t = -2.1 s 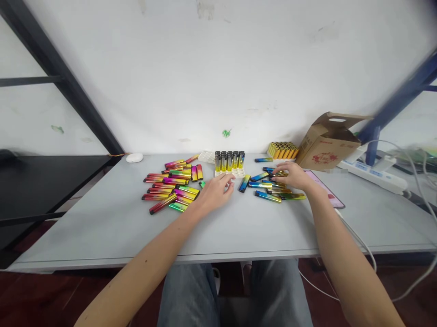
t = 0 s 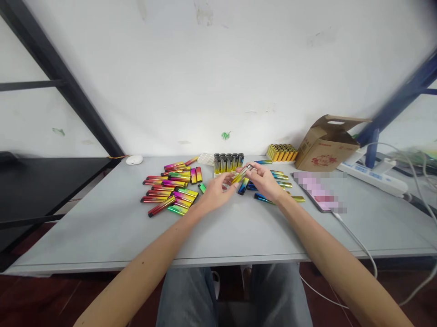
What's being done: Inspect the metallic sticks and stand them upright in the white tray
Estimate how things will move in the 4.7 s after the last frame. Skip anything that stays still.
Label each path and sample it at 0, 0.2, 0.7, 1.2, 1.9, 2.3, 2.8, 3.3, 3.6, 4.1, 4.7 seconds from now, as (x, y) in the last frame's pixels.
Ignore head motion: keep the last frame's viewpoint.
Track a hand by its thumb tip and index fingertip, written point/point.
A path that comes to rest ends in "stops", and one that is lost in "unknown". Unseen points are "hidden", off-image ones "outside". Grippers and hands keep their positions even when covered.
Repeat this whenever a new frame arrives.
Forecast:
silver-gold metallic lighter: (240, 174) (232, 174) (219, 172) (219, 173) (214, 178) (214, 178) (216, 180) (218, 182) (219, 182) (219, 181) (230, 181)
left hand: (237, 184)/(236, 177) (237, 179)/(236, 175) (220, 164)/(220, 178) (227, 168)/(227, 174) (215, 166)/(216, 181) (214, 169)/(215, 179) (216, 166)/(219, 179) (219, 169)/(220, 180) (221, 172)/(221, 180) (220, 168)/(222, 177) (238, 180)/(237, 181)
right hand: (247, 172)/(244, 168) (236, 173)/(230, 167) (266, 167)/(273, 168) (266, 168)/(273, 168) (265, 170)/(271, 169) (266, 171)/(270, 169) (265, 172)/(269, 170) (264, 172)/(269, 170) (263, 171)/(269, 170) (264, 172)/(267, 170) (246, 169)/(240, 166)

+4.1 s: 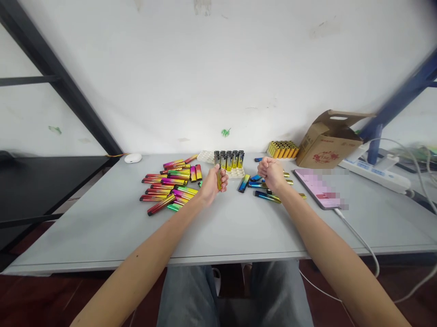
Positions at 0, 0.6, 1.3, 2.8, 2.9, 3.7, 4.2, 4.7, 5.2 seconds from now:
silver-gold metallic lighter: (219, 179) (231, 179) (234, 169) (235, 163) stops
left hand: (220, 166)/(222, 175) (238, 178)/(237, 178) (236, 177)/(233, 173) (230, 176)/(231, 178) (230, 176)/(231, 179) (236, 190)/(238, 187) (242, 201)/(246, 187) (242, 200)/(243, 186) (239, 193)/(239, 186)
right hand: (264, 169)/(268, 167) (246, 166)/(241, 164) (238, 167)/(240, 161) (281, 163)/(278, 164) (287, 163)/(285, 163) (282, 167)/(280, 168) (282, 168)/(280, 168) (275, 167)/(269, 168) (279, 192)/(276, 191)

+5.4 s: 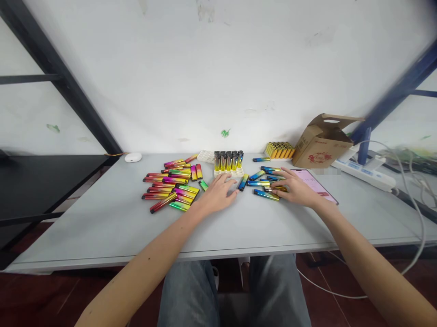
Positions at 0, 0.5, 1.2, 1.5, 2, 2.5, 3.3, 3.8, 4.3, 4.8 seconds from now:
silver-gold metallic lighter: (280, 188) (279, 162) (250, 161) (248, 162) (235, 169) (226, 173) (222, 179) stops
left hand: (237, 191)/(237, 185) (234, 189)/(235, 186) (231, 185)/(233, 184) (232, 181)/(234, 179) (240, 177)/(240, 177) (232, 172)/(232, 173) (221, 162)/(227, 180) (225, 168)/(227, 180) (224, 170)/(227, 179) (225, 173)/(227, 179)
right hand: (273, 191)/(272, 192) (275, 160)/(279, 159) (253, 151)/(242, 151) (249, 151)/(237, 154) (237, 164)/(225, 165) (267, 143)/(247, 149) (264, 160)/(271, 160) stops

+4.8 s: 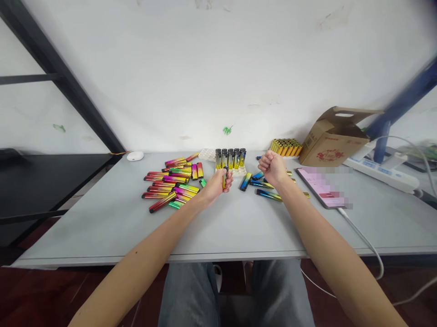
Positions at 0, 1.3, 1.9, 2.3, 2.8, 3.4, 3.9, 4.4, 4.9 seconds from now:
silver-gold metallic lighter: (224, 179) (225, 177) (229, 177) (229, 176) (230, 174) (232, 172) (246, 159) (245, 161) (242, 161)
left hand: (226, 172)/(227, 178) (225, 169)/(230, 174) (235, 170)/(240, 173) (236, 173)/(239, 172) (239, 176)/(241, 174) (240, 176)/(242, 174) (235, 174)/(234, 172) (234, 173)/(235, 173) (229, 175)/(231, 172)
right hand: (266, 160)/(273, 159) (266, 158)/(275, 159) (263, 161)/(267, 154) (265, 159)/(274, 161) (257, 165)/(259, 167) (234, 169)/(234, 162) (249, 154)/(254, 151) (249, 159)/(249, 155) (249, 162)/(246, 152)

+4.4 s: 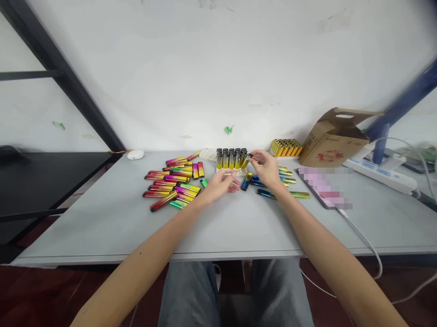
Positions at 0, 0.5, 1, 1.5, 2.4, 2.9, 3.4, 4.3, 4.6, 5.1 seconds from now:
blue-gold metallic lighter: hidden hidden hidden hidden (261, 174) (268, 166) (280, 166) (269, 166) (262, 166) (237, 174)
left hand: (236, 173)/(237, 173) (230, 175)/(232, 172) (228, 178)/(227, 173) (227, 180)/(228, 176) (229, 185)/(229, 174) (229, 185)/(228, 173) (229, 186)/(228, 174) (236, 182)/(238, 176) (243, 183)/(246, 180) (244, 178)/(243, 180)
right hand: (250, 159)/(250, 155) (251, 162)/(247, 152) (251, 162)/(247, 153) (256, 163)/(254, 152) (260, 178)/(254, 174) (266, 162)/(269, 160) (276, 154)/(270, 152) (267, 160)/(262, 157) (261, 159)/(252, 159) (261, 166)/(257, 156)

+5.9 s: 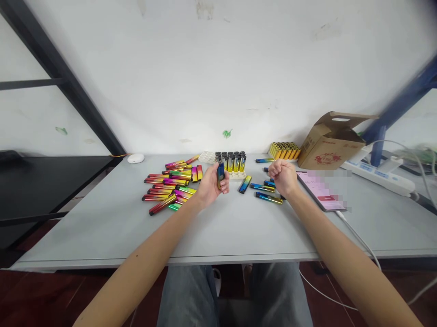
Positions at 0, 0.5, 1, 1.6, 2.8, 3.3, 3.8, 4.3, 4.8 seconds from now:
blue-gold metallic lighter: (221, 175) (222, 179) (223, 180) (222, 178) (216, 166) (214, 166) (218, 169) stops
left hand: (219, 162)/(227, 177) (221, 168)/(223, 181) (223, 170)/(225, 181) (219, 166)/(225, 178) (221, 166)/(222, 162) (220, 168)/(220, 161) (221, 172)/(219, 165) (218, 167)/(217, 167) (220, 169)/(218, 168)
right hand: (274, 172)/(282, 172) (273, 172)/(281, 173) (273, 174)/(280, 174) (275, 175)/(280, 174) (273, 175)/(278, 174) (270, 176)/(274, 175) (270, 176)/(273, 175) (269, 176)/(273, 175) (266, 177)/(263, 178)

